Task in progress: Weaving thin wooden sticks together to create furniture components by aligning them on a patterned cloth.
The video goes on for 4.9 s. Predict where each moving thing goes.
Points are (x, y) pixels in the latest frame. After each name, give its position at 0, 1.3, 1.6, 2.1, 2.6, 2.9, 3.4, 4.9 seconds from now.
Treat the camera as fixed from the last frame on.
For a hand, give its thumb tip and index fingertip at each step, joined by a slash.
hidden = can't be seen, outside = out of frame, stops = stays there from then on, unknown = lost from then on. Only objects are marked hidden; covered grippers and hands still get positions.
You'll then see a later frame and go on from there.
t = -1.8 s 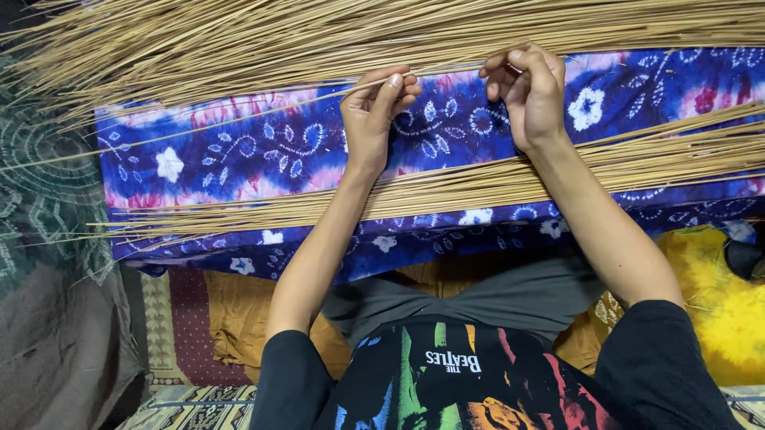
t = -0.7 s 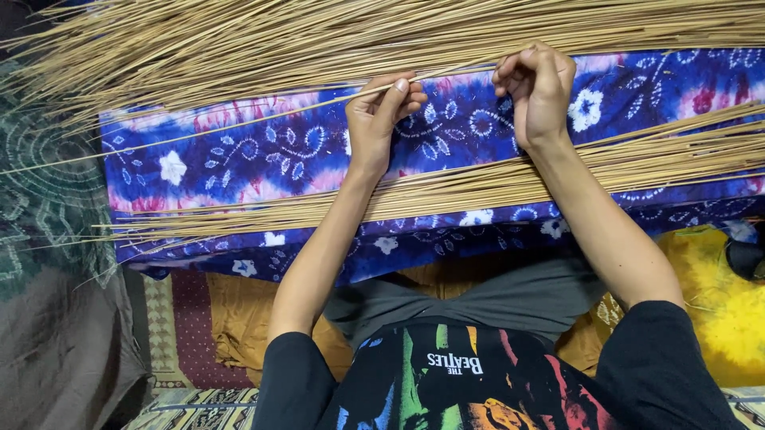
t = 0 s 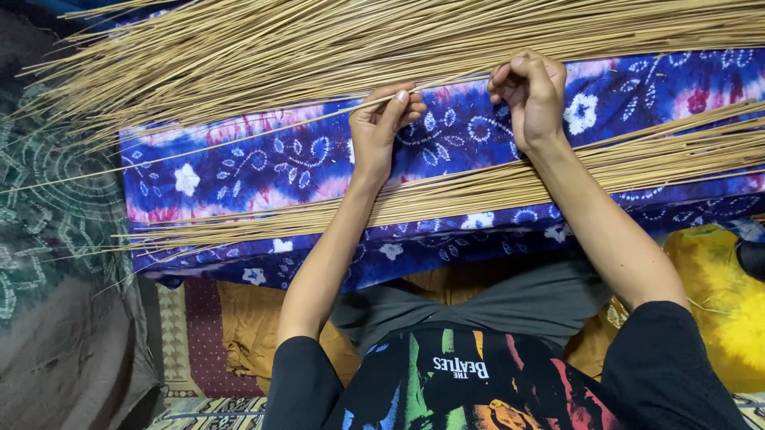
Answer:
thin wooden stick: (263, 134) (257, 137) (258, 135) (256, 130) (254, 135) (258, 130) (254, 130) (235, 151)
left hand: (405, 97)/(409, 83) (414, 101)/(421, 88) (412, 100)/(419, 86) (406, 98)/(415, 87) (407, 99)/(414, 86) (413, 102)/(422, 90) (418, 106)/(425, 93) (404, 92)/(412, 75)
right hand: (515, 64)/(507, 79) (488, 79)/(490, 84) (487, 79)/(487, 86) (508, 62)/(477, 85) (481, 79)/(484, 81) (508, 54)/(491, 91) (485, 64)/(482, 93) (484, 68)/(476, 71)

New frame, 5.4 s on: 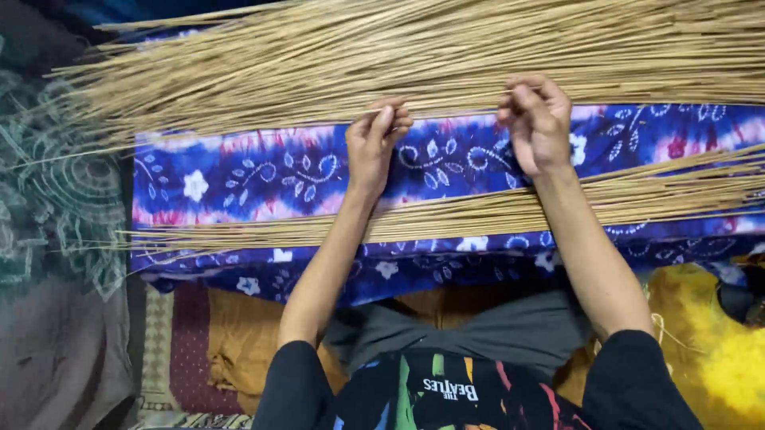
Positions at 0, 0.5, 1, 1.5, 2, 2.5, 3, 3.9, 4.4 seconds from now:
thin wooden stick: (269, 129) (287, 130) (396, 89) (512, 164) hidden hidden hidden hidden hidden
small bundle of wooden sticks: (452, 219) (452, 219) (452, 219) (452, 219) (461, 209) (461, 225) (458, 251) (459, 196) (451, 199)
left hand: (388, 108)/(398, 98) (404, 117)/(413, 107) (320, 95)/(336, 122) (394, 182)/(402, 172) (419, 229)/(413, 188) (406, 229)/(404, 223) (395, 257)/(397, 244) (385, 213)/(380, 186) (443, 81)/(431, 92)
right hand: (520, 87)/(515, 85) (508, 98)/(506, 92) (633, 52)/(625, 50) (705, 133)/(752, 116) (643, 162)/(657, 153) (532, 230)/(539, 188) (564, 231)/(563, 224) (554, 199)/(563, 164) (498, 96)/(498, 93)

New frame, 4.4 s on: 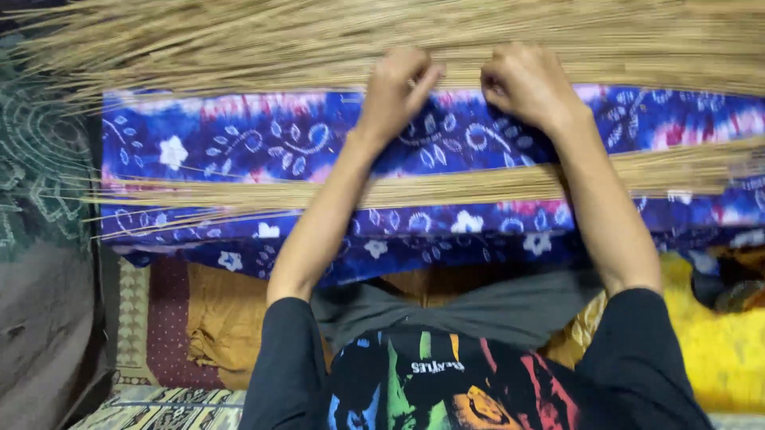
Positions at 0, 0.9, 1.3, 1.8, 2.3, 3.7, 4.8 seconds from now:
thin wooden stick: hidden hidden (239, 57) (278, 94) (285, 92) (273, 83) (271, 106)
left hand: (441, 68)/(427, 79) (451, 98)/(454, 87) (386, 59)/(404, 56) (407, 71)/(419, 57) (406, 70)/(420, 59) (407, 74)/(416, 67) (407, 84)/(415, 76)
right hand: (495, 88)/(495, 84) (554, 34)/(553, 31) (494, 59)/(492, 54) (511, 57)/(521, 35) (506, 63)/(512, 42) (485, 74)/(481, 56) (505, 66)/(484, 75)

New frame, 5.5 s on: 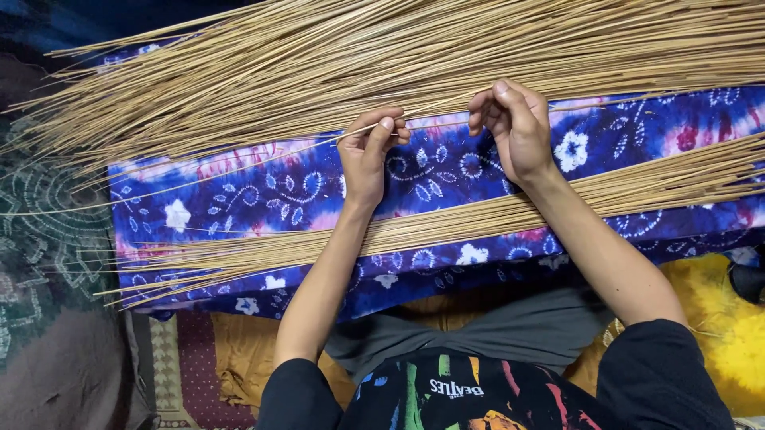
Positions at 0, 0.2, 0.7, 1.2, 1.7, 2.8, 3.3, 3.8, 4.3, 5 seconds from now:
left hand: (389, 119)/(396, 110) (387, 118)/(394, 108) (389, 117)/(398, 107) (392, 117)/(401, 108) (403, 121)/(411, 112) (404, 126)/(411, 112) (393, 119)/(400, 105) (394, 120)/(401, 107) (382, 114)/(395, 102) (386, 112)/(396, 102)
right hand: (499, 84)/(474, 101) (495, 88)/(472, 104) (493, 90)/(476, 95) (496, 88)/(479, 95) (499, 93)/(483, 99) (503, 95)/(486, 93) (489, 86)/(472, 94) (493, 84)/(477, 92) (477, 93)/(471, 71) (494, 80)/(479, 86)

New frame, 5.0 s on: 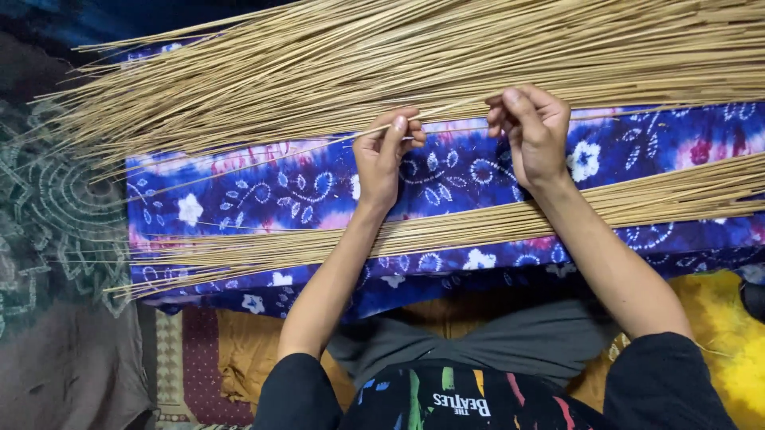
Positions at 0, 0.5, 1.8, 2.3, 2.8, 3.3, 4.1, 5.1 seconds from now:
thin wooden stick: (265, 161) (262, 169) (282, 165) (282, 163) (285, 154) (287, 160) stops
right hand: (510, 91)/(495, 96) (507, 91)/(502, 102) (509, 100)/(507, 106) (512, 101)/(509, 106) (494, 109)/(493, 97) (504, 100)/(497, 99) (511, 101)/(511, 106) (513, 96)/(503, 102)

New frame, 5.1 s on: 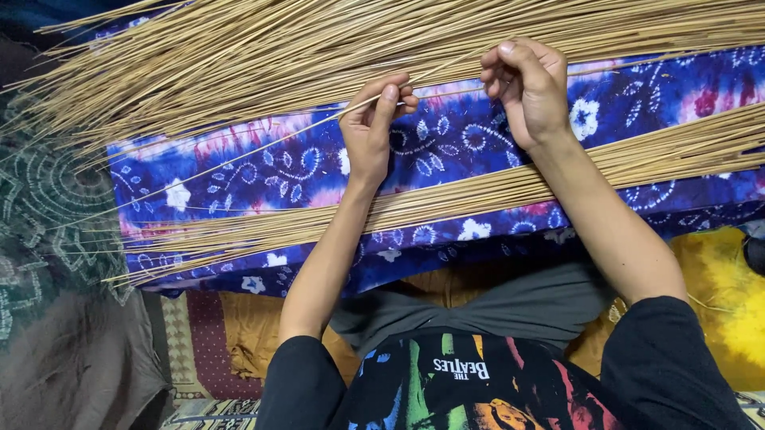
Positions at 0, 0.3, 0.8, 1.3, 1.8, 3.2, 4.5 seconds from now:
thin wooden stick: (265, 146) (266, 143) (263, 140) (308, 107) (315, 100) (307, 110) (309, 107)
left hand: (396, 92)/(401, 74) (396, 92)/(403, 75) (400, 92)/(407, 76) (371, 82)/(380, 68) (373, 85)/(380, 71) (370, 92)/(379, 80) (372, 91)/(381, 77)
right hand: (504, 48)/(493, 57) (500, 57)/(499, 65) (462, 84)/(451, 53) (525, 37)/(517, 34) (525, 39)/(522, 33) (507, 52)/(507, 40) (499, 57)/(497, 47)

